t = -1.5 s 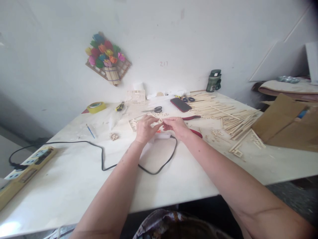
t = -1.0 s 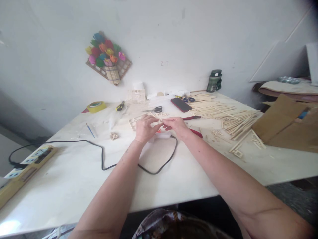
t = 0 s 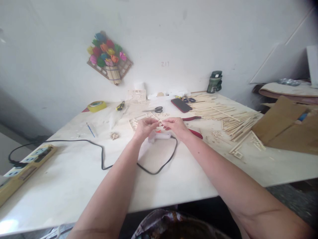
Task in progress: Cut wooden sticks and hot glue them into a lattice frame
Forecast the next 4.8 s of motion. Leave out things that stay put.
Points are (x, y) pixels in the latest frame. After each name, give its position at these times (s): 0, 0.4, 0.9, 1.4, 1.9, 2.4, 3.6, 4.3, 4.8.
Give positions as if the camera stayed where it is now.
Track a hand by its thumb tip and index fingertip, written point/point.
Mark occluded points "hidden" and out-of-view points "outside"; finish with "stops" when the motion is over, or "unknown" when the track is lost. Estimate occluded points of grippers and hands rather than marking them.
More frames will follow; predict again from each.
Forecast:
red-handled pruning shears: (183, 125) (183, 125) (183, 125) (183, 125) (183, 125) (183, 125) (184, 112) (177, 117) (168, 111)
small wooden stick piece: (160, 123) (160, 123) (158, 121) (160, 123) (162, 123) (158, 120) (151, 119) hidden hidden
left hand: (160, 123)/(158, 124) (160, 122)/(158, 123) (158, 120)/(156, 121) (158, 121)/(157, 121) (160, 125)/(160, 119) (158, 121)/(156, 124) (152, 117)/(152, 119) (161, 119)/(160, 122) (152, 114)/(151, 118)
right hand: (162, 123)/(161, 123) (162, 123)/(160, 122) (165, 120)/(164, 122) (162, 122)/(162, 124) (164, 120)/(166, 123) (169, 119)/(171, 122) (180, 114)/(174, 108) (174, 119)/(165, 112) (168, 124)/(156, 119)

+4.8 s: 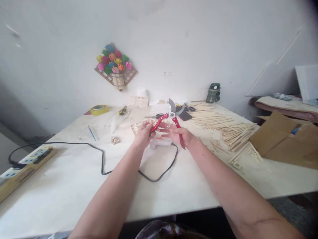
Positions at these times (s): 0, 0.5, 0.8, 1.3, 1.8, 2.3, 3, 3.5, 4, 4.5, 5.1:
red-handled pruning shears: (171, 119) (171, 118) (175, 119) (174, 128) stops
left hand: (155, 121)/(153, 124) (155, 120)/(152, 124) (155, 123)/(152, 125) (153, 125)/(150, 126) (153, 126)/(151, 126) (153, 126)/(151, 127) (154, 126)/(152, 127) (154, 127)/(151, 128) (153, 128)/(152, 127) (154, 128)/(152, 128) (153, 131)/(153, 129)
right hand: (170, 131)/(159, 126) (167, 136)/(158, 118) (174, 131)/(167, 122) (182, 136)/(177, 131) (182, 135)/(178, 130) (181, 135)/(177, 131) (180, 135)/(176, 130) (180, 135)/(176, 131) (180, 135)/(175, 129) (180, 134)/(175, 129) (181, 132)/(177, 128)

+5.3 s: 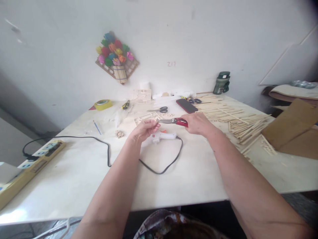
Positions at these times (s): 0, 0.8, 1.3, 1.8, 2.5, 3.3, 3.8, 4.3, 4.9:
right hand: (185, 125)/(182, 121) (185, 125)/(181, 120) (185, 125)/(181, 120) (186, 125)/(182, 120) (187, 126)/(183, 123) (185, 127)/(182, 123) (184, 127)/(183, 124) (184, 128)/(180, 124) (183, 131)/(186, 124)

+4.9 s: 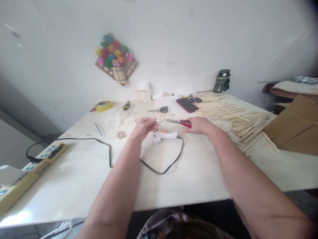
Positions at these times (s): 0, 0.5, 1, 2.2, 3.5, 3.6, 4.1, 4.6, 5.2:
small wooden stick piece: (156, 119) (161, 121) (163, 122) stops
left hand: (156, 120)/(156, 122) (161, 120)/(161, 123) (164, 121)/(163, 124) stops
right hand: (184, 131)/(187, 124) (176, 122)/(177, 122) (171, 121)/(171, 123) stops

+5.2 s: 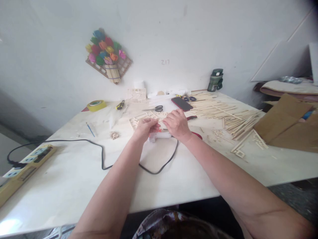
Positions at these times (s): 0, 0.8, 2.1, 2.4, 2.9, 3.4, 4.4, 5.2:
right hand: (163, 120)/(164, 123) (163, 119)/(164, 123) (164, 120)/(163, 120) (164, 120)/(164, 115) (162, 121)/(161, 119) (162, 120)/(162, 119) (163, 122)/(163, 121) (165, 122)/(164, 122)

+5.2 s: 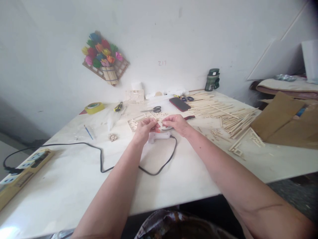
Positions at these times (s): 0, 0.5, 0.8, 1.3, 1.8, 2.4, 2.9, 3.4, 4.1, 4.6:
white hot glue gun: (158, 135) (158, 135) (158, 135) (158, 135) (158, 135) (158, 135) (158, 135) (156, 136) (166, 113) (166, 112)
small wooden stick piece: (160, 122) (148, 117) (145, 115) (151, 115) (160, 117) (160, 118) (158, 119) (145, 114) (141, 114) (144, 116)
left hand: (158, 120)/(157, 124) (149, 115)/(150, 120) (145, 114)/(146, 118) (151, 115)/(152, 119) (159, 118)/(160, 121) (159, 119)/(159, 115) (157, 118)/(157, 119) (144, 113)/(143, 114) (141, 114)/(140, 114) (144, 117)/(143, 115)
right hand: (163, 123)/(162, 123) (169, 123)/(167, 123) (169, 122)/(167, 121) (164, 121)/(170, 104) (162, 117)/(170, 104) (161, 119)/(168, 100) (161, 119)/(165, 105) (164, 140)/(154, 118) (166, 120)/(168, 104) (162, 118)/(163, 120)

